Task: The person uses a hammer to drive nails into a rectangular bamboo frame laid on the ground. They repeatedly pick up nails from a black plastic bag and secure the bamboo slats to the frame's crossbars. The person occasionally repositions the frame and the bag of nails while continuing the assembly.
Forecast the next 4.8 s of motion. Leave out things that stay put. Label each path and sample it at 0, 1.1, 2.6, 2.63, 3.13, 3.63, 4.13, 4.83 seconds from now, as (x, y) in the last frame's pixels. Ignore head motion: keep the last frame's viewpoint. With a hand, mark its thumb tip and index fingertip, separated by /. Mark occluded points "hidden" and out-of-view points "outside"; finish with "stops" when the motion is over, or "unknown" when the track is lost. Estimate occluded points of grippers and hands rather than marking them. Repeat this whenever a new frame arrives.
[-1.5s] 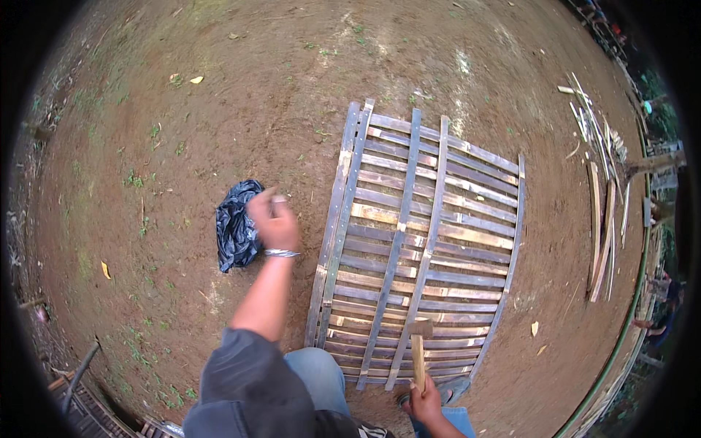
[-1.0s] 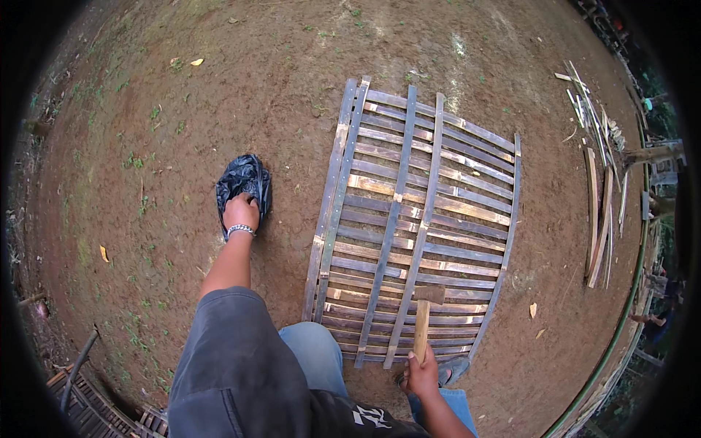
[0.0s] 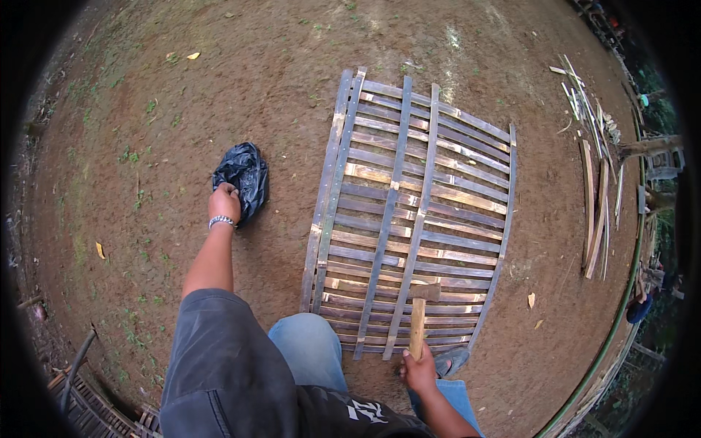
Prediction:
wooden-handled hatchet hammer: (418, 316) (421, 278) (377, 99) (378, 97) (374, 104) (377, 94) (382, 99) (374, 105)
left hand: (232, 191)/(231, 189) (353, 97)/(350, 95) (356, 100)/(353, 99) (356, 100)/(353, 99) (356, 101)/(353, 99) (330, 96)/(315, 87) (334, 98)/(320, 87) (336, 96)/(323, 86)
right hand: (402, 354)/(411, 341) (403, 318)/(409, 305) (392, 132)/(392, 112) (392, 132)/(393, 112) (391, 138)/(392, 120) (390, 132)/(392, 111) (396, 140)/(398, 119) (385, 139)/(390, 117)

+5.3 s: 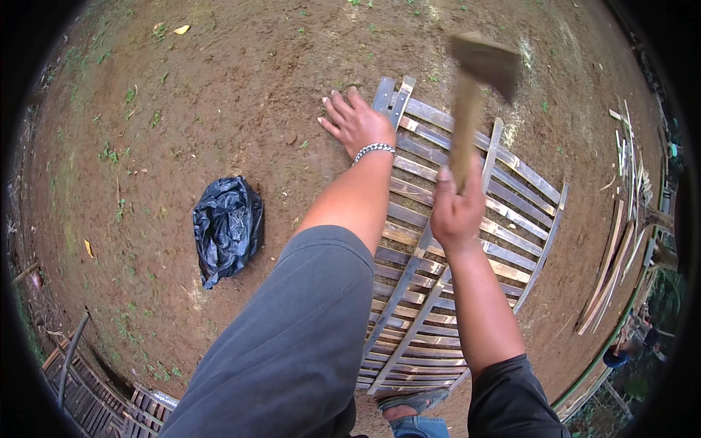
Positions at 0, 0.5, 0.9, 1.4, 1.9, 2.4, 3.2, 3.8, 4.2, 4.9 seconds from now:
wooden-handled hatchet hammer: (468, 109) (445, 129) (478, 371) outside outside outside outside outside outside outside
left hand: (364, 109)/(348, 90) (366, 106)/(351, 89) (362, 110)/(345, 88) (301, 335)/(303, 319) (208, 368)/(195, 348) (210, 399)/(196, 384) (121, 425)/(113, 404) unknown
right hand: (437, 176)/(458, 144) (431, 184)/(447, 156) (461, 401)/(478, 387) outside outside outside outside outside outside outside

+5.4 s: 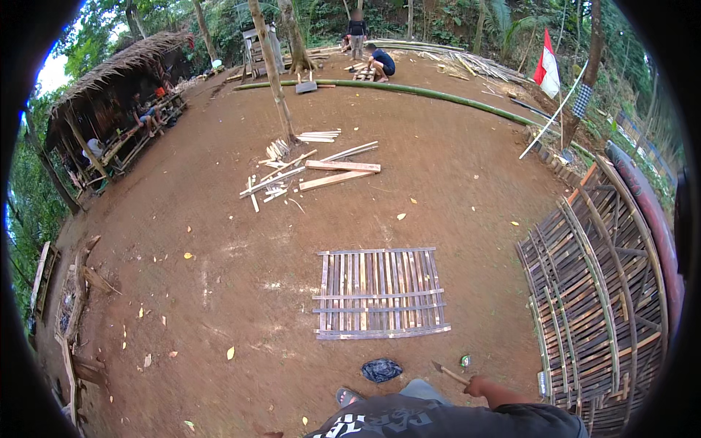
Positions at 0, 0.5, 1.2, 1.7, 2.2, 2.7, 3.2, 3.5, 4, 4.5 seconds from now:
wooden-handled hatchet hammer: (450, 373) (468, 379) (478, 410) (476, 400) (446, 376) (352, 380) (381, 433) (395, 404) (394, 361) (385, 360)
rectangular bamboo slat frame: (379, 292) (379, 292) (379, 292) (379, 292) (379, 292) (379, 292) (379, 292) (379, 292) (386, 299) (394, 296)
left hand: (280, 426)/(276, 420) (313, 407)/(314, 406) (345, 407)/(340, 410) (340, 418)/(332, 419) (409, 388)/(400, 384) (350, 358)/(347, 362) (381, 434)/(379, 435) (399, 402)/(396, 405) (389, 349)/(387, 354) (379, 348)/(374, 352)
right hand: (460, 394)/(467, 388) (471, 401)/(472, 400) (479, 427)/(481, 431) (478, 420)/(483, 422) (458, 393)/(460, 386) (406, 382)/(409, 372) (448, 346)/(452, 343) (441, 327)/(445, 324) (437, 319)/(442, 318) (441, 317)/(443, 317)

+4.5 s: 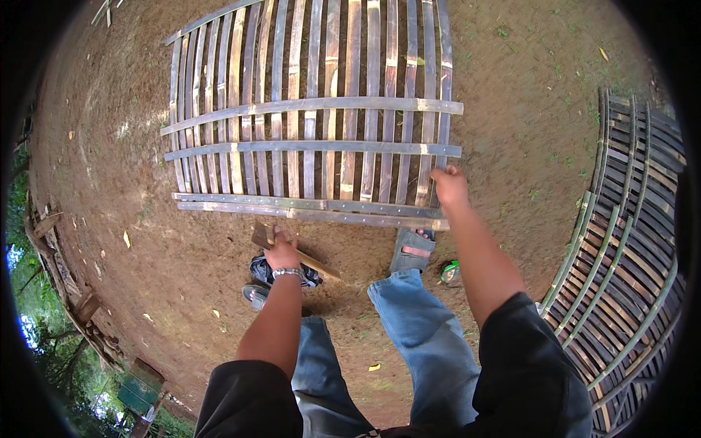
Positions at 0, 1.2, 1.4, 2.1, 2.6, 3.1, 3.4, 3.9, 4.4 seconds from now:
wooden-handled hatchet hammer: (294, 253) (289, 260) (362, 217) (421, 112) (358, 259) (302, 294) (323, 300) (320, 319) (298, 396)
rectangular bamboo slat frame: (307, 112) (472, 160) (532, 175) (517, 164) (531, 189) (501, 195) (527, 158) stops
green tape measure: (451, 274) hidden hidden hidden hidden hidden (453, 268) (452, 299) (452, 299)
left hand: (281, 227)/(277, 228) (275, 230)/(285, 228) (365, 168)/(359, 167) (450, 83)/(437, 85) (383, 231)/(374, 214) (318, 270)/(312, 258) (342, 285)/(337, 274) (327, 324)/(320, 314) (293, 404)/(292, 394)
right hand: (431, 172)/(436, 170) (493, 305)/(484, 309) (498, 314)/(488, 320) (467, 260)/(452, 255) (478, 248)/(467, 248) (454, 244)/(457, 241) (438, 266)/(455, 258) (427, 320)/(446, 312) (402, 394)/(405, 392)

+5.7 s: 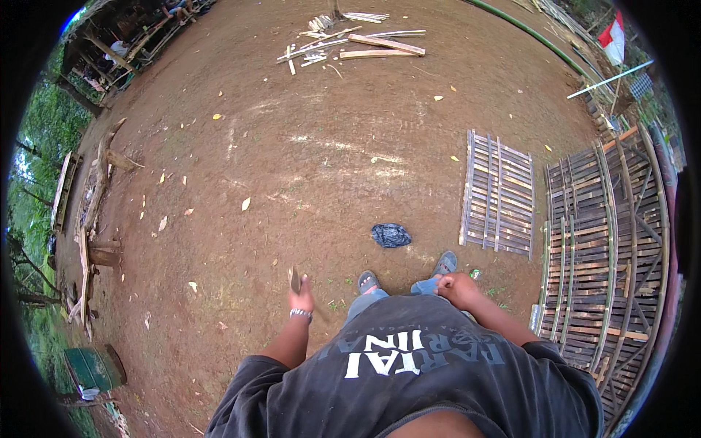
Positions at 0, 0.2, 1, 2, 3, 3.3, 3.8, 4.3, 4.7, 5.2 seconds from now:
wooden-handled hatchet hammer: (296, 283) (348, 257) (456, 276) (444, 254) (465, 200) (477, 166) (487, 155) hidden hidden hidden
left hand: (304, 276)/(301, 276) (337, 240)/(345, 238) (355, 300)/(352, 301) (343, 263)/(338, 265) (388, 141)/(387, 145) (397, 135)/(396, 142) (419, 131)/(416, 135) (450, 132)/(447, 133) (446, 135)/(450, 134) (471, 115)/(468, 118)
right hand: (434, 292)/(438, 290) (414, 284)/(415, 255) (463, 311)/(468, 309) (453, 289)/(455, 289) (459, 206)/(460, 216) (429, 120)/(428, 128) (458, 117)/(456, 124) (474, 129)/(473, 135) (479, 132)/(477, 138) (484, 136)/(483, 141)

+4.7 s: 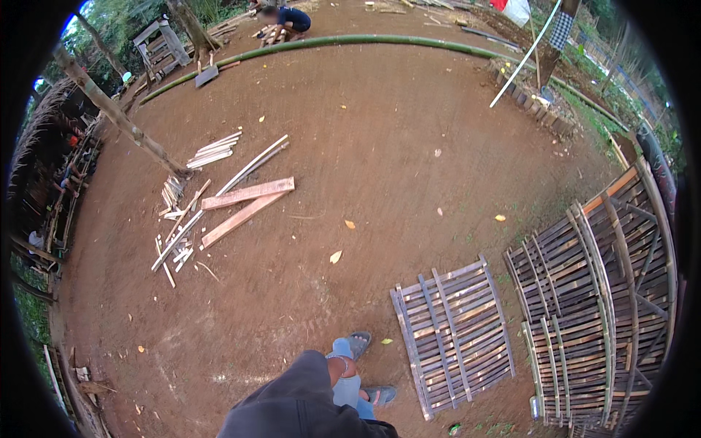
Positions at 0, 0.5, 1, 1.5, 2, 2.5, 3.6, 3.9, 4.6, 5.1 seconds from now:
wooden-handled hatchet hammer: hidden hidden hidden hidden (387, 436) outside (368, 414) (376, 414) stops
left hand: (361, 355)/(367, 344) (382, 336)/(380, 334) (352, 421)/(357, 420) (331, 416)/(336, 412) (347, 376)/(351, 374) (356, 354)/(355, 355) (419, 359)/(438, 349) (418, 361)/(438, 349) (421, 351)/(441, 343) (415, 355)/(429, 344)
right hand: (399, 376)/(400, 376) (408, 374)/(409, 374) (410, 381)/(410, 380) (419, 412)/(418, 411) outside outside (354, 402)/(349, 407) (367, 417)/(364, 421) (361, 437)/outside (421, 430)/(421, 433)

